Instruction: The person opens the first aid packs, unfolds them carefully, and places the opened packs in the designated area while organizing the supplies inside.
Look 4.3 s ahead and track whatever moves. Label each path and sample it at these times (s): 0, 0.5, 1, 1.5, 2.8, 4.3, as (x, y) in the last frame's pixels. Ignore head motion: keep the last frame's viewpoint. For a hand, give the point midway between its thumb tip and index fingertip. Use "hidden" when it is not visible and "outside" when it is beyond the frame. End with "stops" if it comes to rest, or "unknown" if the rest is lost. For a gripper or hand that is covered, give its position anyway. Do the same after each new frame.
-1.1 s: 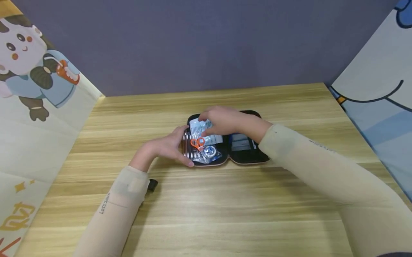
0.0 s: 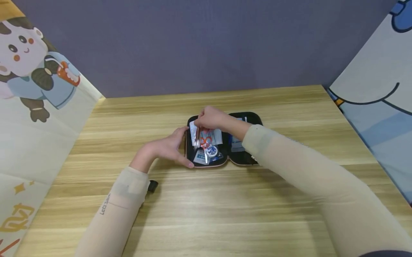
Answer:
wrapped roll of medical tape: (212, 151) (212, 151) (212, 151) (213, 151) (259, 144) (249, 154)
right hand: (201, 125) (209, 130) (219, 135) (214, 154) (264, 145) (256, 154)

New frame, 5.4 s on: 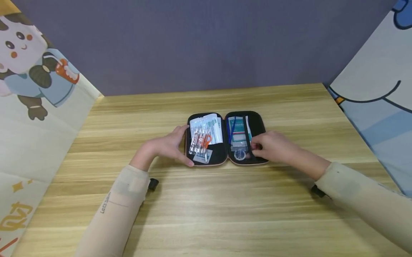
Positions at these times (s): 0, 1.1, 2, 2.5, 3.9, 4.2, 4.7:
large white dressing packets: (207, 128) (207, 128) (207, 130) (206, 128) (250, 125) (263, 122) (270, 125)
right hand: (259, 152) (220, 117) (212, 124) (209, 119) (261, 118) (275, 116) (283, 120)

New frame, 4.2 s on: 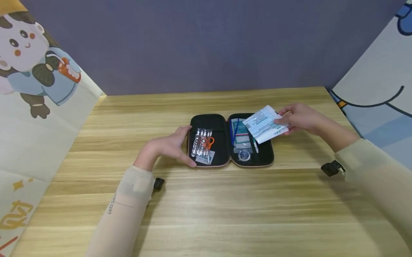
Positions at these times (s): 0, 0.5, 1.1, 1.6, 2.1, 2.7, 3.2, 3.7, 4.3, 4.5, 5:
large white dressing packets: (265, 124) (272, 128) (272, 132) (264, 133) (255, 129) (255, 129) (250, 131) (250, 131) (249, 132) (249, 132) (250, 121)
right hand: (278, 119) (286, 123) (283, 127) (273, 129) (265, 127) (267, 126) (260, 130) (261, 128) (258, 131) (256, 130) (232, 124)

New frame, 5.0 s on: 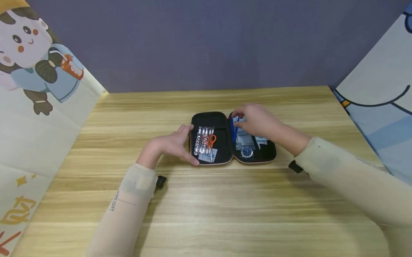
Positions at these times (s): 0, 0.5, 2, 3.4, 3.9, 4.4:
clear pack of cotton swabs: (204, 141) (204, 141) (209, 145) (208, 139) (207, 142) (213, 148)
right hand: (235, 122) (209, 134) (215, 145) (209, 139) (209, 143) (209, 146)

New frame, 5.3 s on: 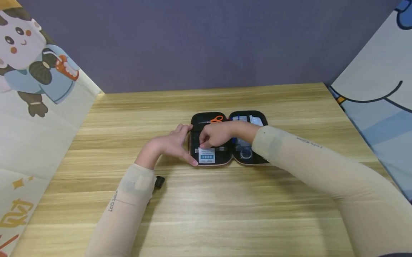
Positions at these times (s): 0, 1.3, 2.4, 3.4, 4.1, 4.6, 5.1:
blue plastic tweezers: hidden hidden (235, 130) (228, 118) (207, 135) (207, 131) (206, 127)
right hand: (204, 149) (204, 149) (240, 128) (230, 122) (215, 139) (217, 130) (226, 130)

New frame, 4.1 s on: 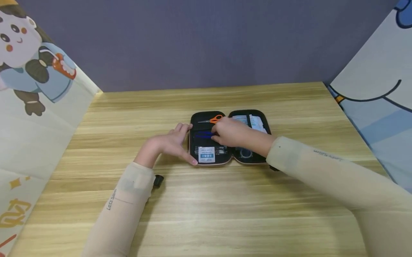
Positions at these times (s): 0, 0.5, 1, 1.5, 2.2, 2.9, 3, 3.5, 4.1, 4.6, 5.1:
orange-handled scissors: (214, 120) (214, 120) (214, 120) (214, 120) (212, 118) (218, 127) (218, 132) (208, 130) (212, 126) stops
blue plastic tweezers: (206, 134) (205, 130) (205, 126) (204, 122) stops
right hand: (214, 138) (216, 130) (225, 129) (222, 126) (216, 121) (221, 130) (221, 135) (211, 135) (219, 129) stops

